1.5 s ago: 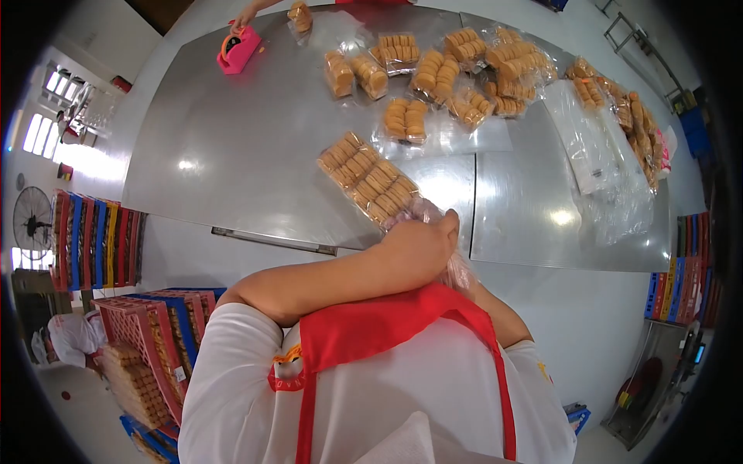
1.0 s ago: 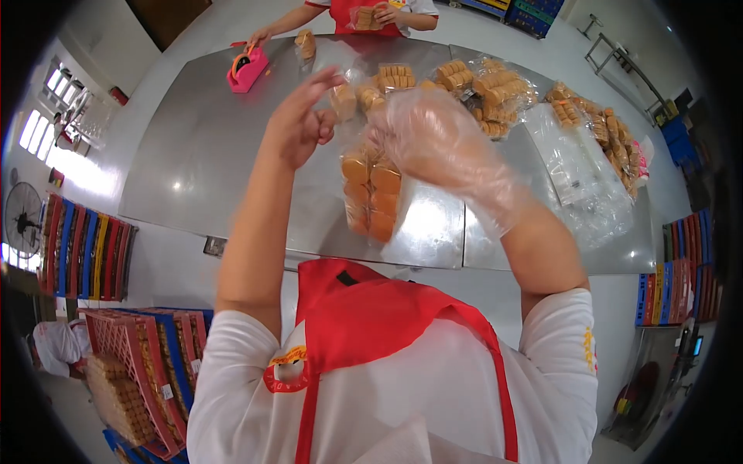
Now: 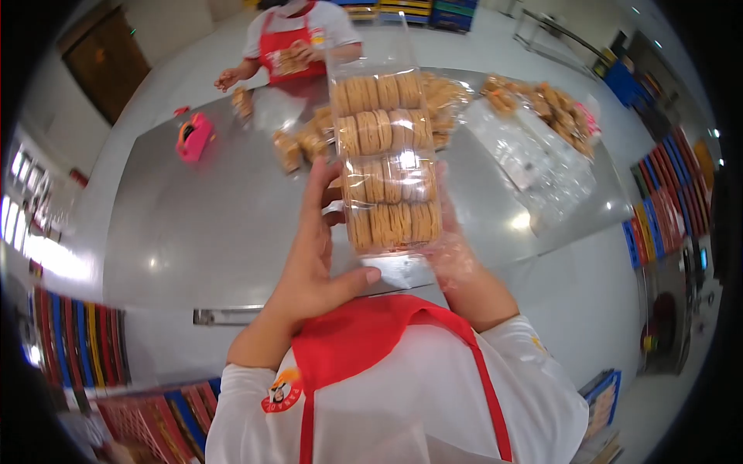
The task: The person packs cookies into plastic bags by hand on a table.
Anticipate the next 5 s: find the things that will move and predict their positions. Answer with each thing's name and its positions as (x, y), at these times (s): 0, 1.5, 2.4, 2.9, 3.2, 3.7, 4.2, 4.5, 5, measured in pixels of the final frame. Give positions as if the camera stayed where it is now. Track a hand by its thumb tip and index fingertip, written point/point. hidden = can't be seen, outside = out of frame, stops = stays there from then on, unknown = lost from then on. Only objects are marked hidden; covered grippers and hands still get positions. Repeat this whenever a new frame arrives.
large clear bag filled with cookies: (387, 162) (330, 241) (281, 108) (282, 108) (282, 110) (278, 114) (235, 179) (238, 190) (205, 198)
left hand: (380, 270)/(320, 159) (287, 200)/(251, 146) (175, 16)/(172, 14) (175, 28)/(170, 15) (156, 39)/(163, 21) (153, 60)/(151, 48) (187, 170)/(181, 164) (231, 196)/(226, 189) (250, 230)/(246, 216)
right hand: (449, 157)/(363, 157) (371, 214)/(318, 229) (389, 190)/(405, 194) (391, 202)/(405, 200) (390, 200)/(405, 201) (377, 212)/(386, 203) (383, 237)/(391, 239) (376, 243)/(385, 245) (377, 235)/(384, 239)

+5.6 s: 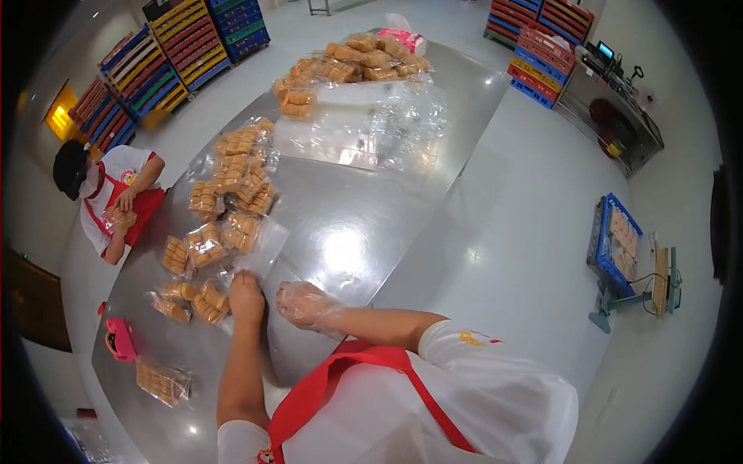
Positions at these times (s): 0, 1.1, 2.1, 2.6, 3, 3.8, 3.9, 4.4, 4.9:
long clear plastic bag: (258, 264) (247, 318) (246, 356) (234, 343) (228, 353) (272, 369) (264, 366) (266, 371) (231, 346)
left hand: (256, 280)/(248, 273) (267, 372)/(254, 383) (245, 382)/(237, 377) (217, 397)/(200, 364) (303, 378)/(305, 340) (199, 379)/(205, 384) (205, 374)/(213, 380) (205, 385)/(198, 382) (169, 362)/(168, 359)
right hand: (283, 309)/(285, 307) (226, 330)/(227, 324) (231, 389)/(234, 385) (231, 343)/(225, 340) (200, 381)/(178, 363) (282, 399)/(227, 372) (255, 409)/(204, 380) (250, 409)/(218, 390) (225, 301)/(209, 295)

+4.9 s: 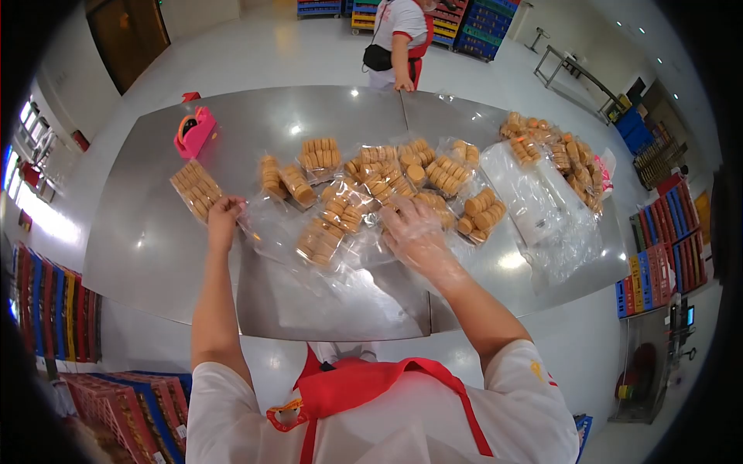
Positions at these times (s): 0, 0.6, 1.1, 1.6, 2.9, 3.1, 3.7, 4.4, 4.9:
long clear plastic bag: (304, 249) (288, 230) (262, 227) (262, 227) (262, 227) (262, 227) (303, 247) (291, 223) (273, 242)
small pack of round cookies: (389, 184) (390, 252) (360, 347) (351, 365) (436, 290) (435, 299) (402, 258) (304, 234) (244, 252)
left hand: (241, 204)/(242, 201) (300, 257)/(267, 221) (338, 320)/(334, 316) (320, 338)/(324, 340) (368, 181)/(365, 172) (351, 189)/(349, 187) (277, 253)/(289, 222) (360, 320)/(387, 268) (169, 306)/(181, 208)
right hand: (391, 231)/(388, 213) (408, 211)/(405, 208) (364, 311)/(362, 312) (358, 330)/(350, 332) (480, 275)/(441, 264) (462, 287)/(440, 276) (424, 292)/(409, 202) (302, 267)/(294, 203) (243, 285)/(210, 226)

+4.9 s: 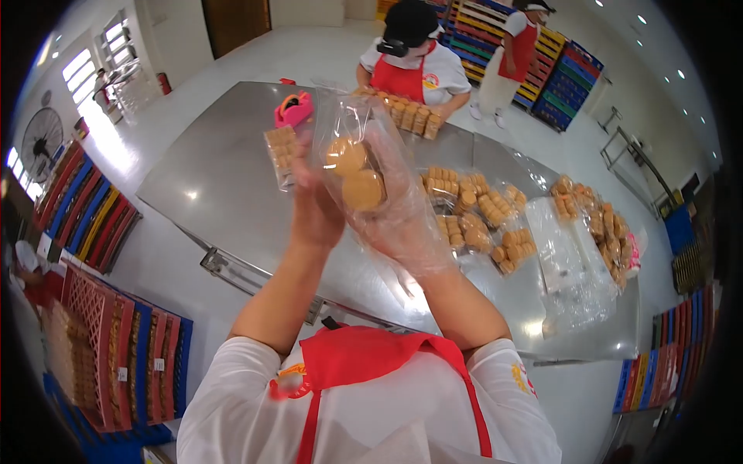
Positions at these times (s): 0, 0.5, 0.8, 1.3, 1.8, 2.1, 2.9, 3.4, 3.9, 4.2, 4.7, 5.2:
long clear plastic bag: (371, 180) (353, 198) (346, 216) (335, 240) (336, 235) (338, 228) (344, 222) stops
small pack of round cookies: (354, 174) (314, 195) (315, 199) (320, 221) (315, 213) (326, 213) stops
small pack of round cookies: (407, 204) (407, 204) (407, 204) (407, 204) (407, 204) (407, 204) (409, 203) (420, 236) (391, 314) (386, 313) stops
left hand: (303, 172)/(323, 132) (299, 189)/(331, 158) (315, 216)/(343, 209) (350, 287)/(358, 292) (344, 273)/(351, 277) (357, 273)/(365, 281) (375, 271)/(378, 255) (425, 244)/(420, 209) (381, 280)/(379, 280) (375, 283)/(381, 282) (373, 303)/(385, 295) (385, 293)/(389, 298)
right hand: (352, 187)/(372, 129) (330, 201)/(318, 160) (321, 213)/(309, 183) (317, 234)/(304, 219) (330, 238)/(315, 219) (419, 249)/(415, 232) (418, 216)/(426, 200) (484, 219)/(474, 211) (410, 283)/(409, 283) (403, 283)/(395, 282) (407, 303)/(393, 296) (385, 329)/(395, 288)

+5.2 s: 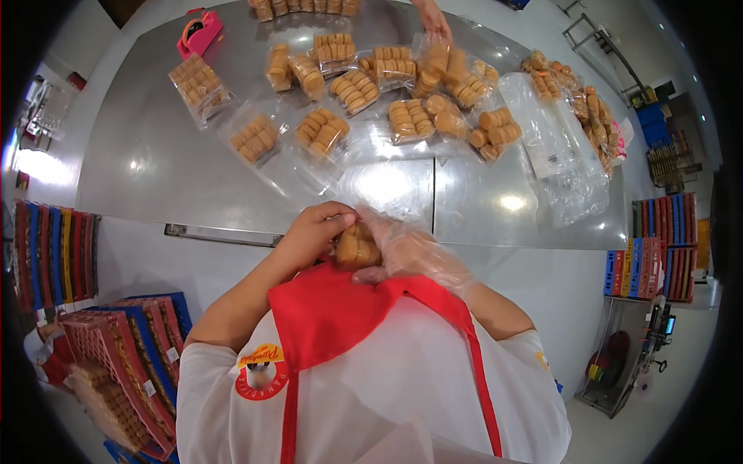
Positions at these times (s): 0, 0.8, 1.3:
long clear plastic bag: (274, 153) (274, 153) (331, 172)
small pack of round cookies: (358, 246) (377, 203) (362, 171)
left hand: (350, 218)/(357, 221) (312, 206)/(319, 186) (309, 168)/(342, 127)
right hand: (361, 268)/(361, 211) (387, 199)/(371, 179) (339, 198)/(361, 138)

